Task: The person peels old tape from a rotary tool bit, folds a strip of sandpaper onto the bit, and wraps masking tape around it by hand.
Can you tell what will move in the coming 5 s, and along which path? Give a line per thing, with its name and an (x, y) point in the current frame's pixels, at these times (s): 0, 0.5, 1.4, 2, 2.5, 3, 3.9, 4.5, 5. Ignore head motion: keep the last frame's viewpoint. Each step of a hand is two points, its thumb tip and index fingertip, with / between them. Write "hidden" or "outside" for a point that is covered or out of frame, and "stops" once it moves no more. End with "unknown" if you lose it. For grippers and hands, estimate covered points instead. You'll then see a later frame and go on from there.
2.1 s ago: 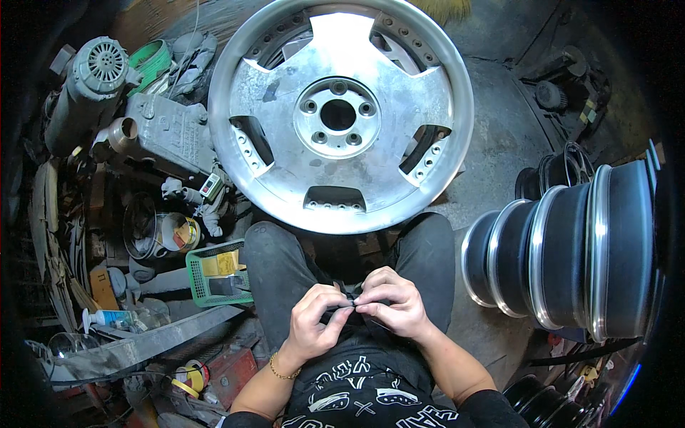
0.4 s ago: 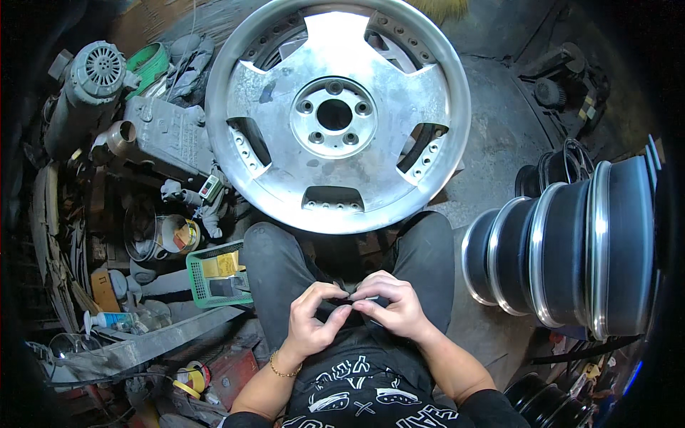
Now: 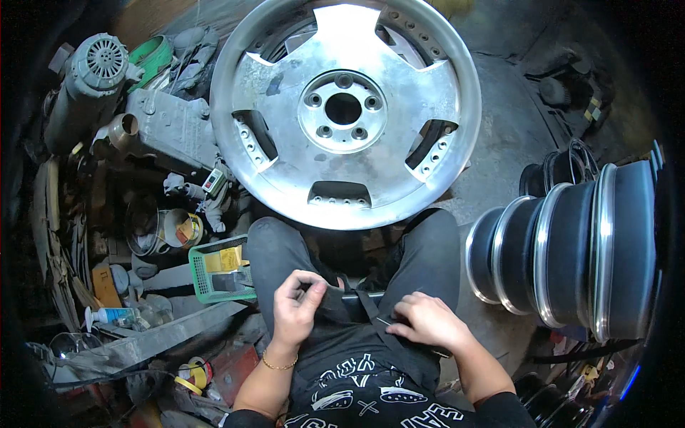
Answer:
thin metal rotary tool bit: (384, 322) (382, 300) (355, 300) (350, 299) (349, 302) (348, 304) (353, 307) stops
dark sandpaper strip: (330, 300) (330, 299) (339, 307) (343, 306) (342, 304) (343, 305) (348, 306) stops
left hand: (321, 284)/(322, 288) (318, 277)/(328, 287) (328, 288)/(329, 291) (336, 299)/(332, 297) (333, 301)/(331, 297) (336, 305)/(333, 301) (347, 309)/(342, 306) stops
right hand: (390, 328)/(400, 316) (390, 309)/(391, 303) (361, 307)/(355, 290) (360, 309)/(354, 299) (355, 314)/(353, 303) (355, 314)/(354, 304) stops

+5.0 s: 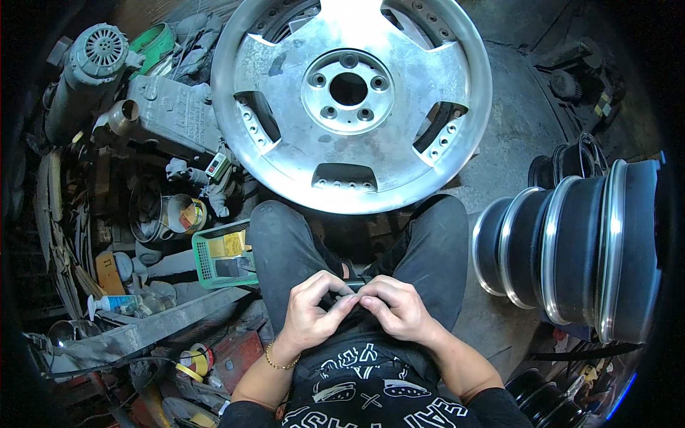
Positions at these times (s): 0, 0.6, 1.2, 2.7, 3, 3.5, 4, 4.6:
left hand: (352, 298)/(345, 297) (354, 298)/(345, 296) (355, 296)/(346, 295) (357, 299)/(353, 295) (361, 299)/(354, 295) (358, 298)/(351, 295) (361, 297)/(355, 293) (361, 291)/(356, 288)
right hand: (363, 303)/(360, 296) (363, 304)/(360, 297) (362, 304)/(364, 295) (370, 301)/(372, 295) stops

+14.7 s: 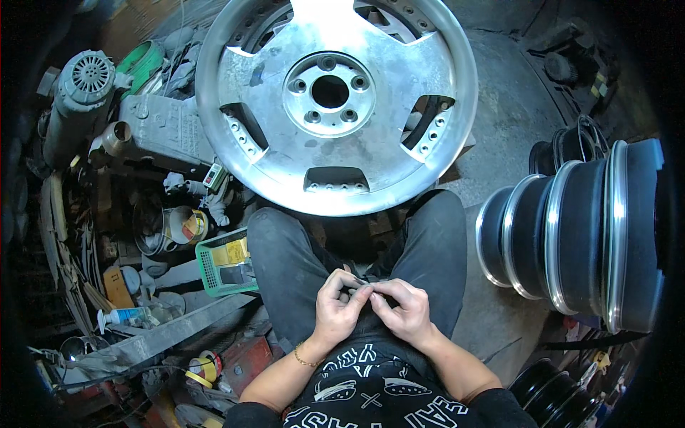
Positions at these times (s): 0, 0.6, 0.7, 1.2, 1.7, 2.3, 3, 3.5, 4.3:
thin metal rotary tool bit: (370, 286) (370, 289) (372, 291) (368, 283) (368, 281) (378, 269) (369, 282) (367, 286) (364, 294)
dark sandpaper strip: (363, 282) (365, 286) (368, 286) (362, 279) (362, 275) (372, 262) (361, 279) (360, 283) (359, 290)
yellow masking tape roll: (199, 376) (199, 376) (199, 376) (199, 376) (199, 376) (199, 376) (180, 384) (344, 313) (354, 313)
left hand: (368, 288)/(362, 287) (368, 289)/(364, 285) (371, 292)/(366, 286) (361, 285)/(361, 284) (345, 291)/(352, 284) (232, 369)/(227, 376) (191, 386)/(188, 390) (332, 333)/(335, 320) (360, 324)/(351, 313)
right hand: (373, 297)/(375, 285) (373, 299)/(372, 287) (375, 300)/(371, 293) (371, 292)/(374, 284) (371, 287)/(371, 286) (379, 275)/(380, 276) (374, 289)/(373, 284) (369, 303)/(360, 301) (367, 300)/(365, 291)

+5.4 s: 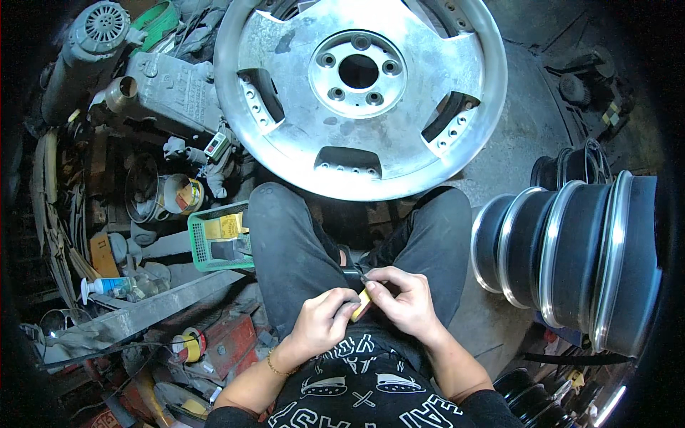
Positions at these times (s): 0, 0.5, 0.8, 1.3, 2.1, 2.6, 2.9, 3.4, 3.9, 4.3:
thin metal rotary tool bit: (365, 279) (372, 265) (376, 263) (367, 274) (363, 272) (364, 270) (364, 271) (365, 270) (361, 273) (360, 273)
dark sandpaper strip: (361, 272) (369, 258) (372, 254) (361, 268) (358, 268) (358, 263) (358, 264) (357, 266) (353, 268) (352, 270)
yellow masking tape roll: (360, 304) (362, 299) (347, 289) (348, 264) (347, 269) (346, 268) (347, 267) (352, 268) (351, 271) (350, 274)
left hand: (353, 304)/(354, 299) (352, 309)/(354, 303) (346, 299)/(338, 272) (354, 282)/(336, 260) (354, 281)/(345, 260) (353, 280)/(342, 250) (359, 277)/(344, 250) (364, 274)/(352, 256) (360, 276)/(355, 260) (359, 279)/(359, 265)
right hand: (369, 286)/(368, 277) (374, 272)/(367, 271) (378, 270)/(374, 268) (369, 281)/(372, 274) (370, 281)/(372, 272) (371, 279)/(371, 267) (370, 278)/(370, 266) (371, 282)/(369, 270) (368, 286)/(367, 272) (367, 286)/(366, 274)

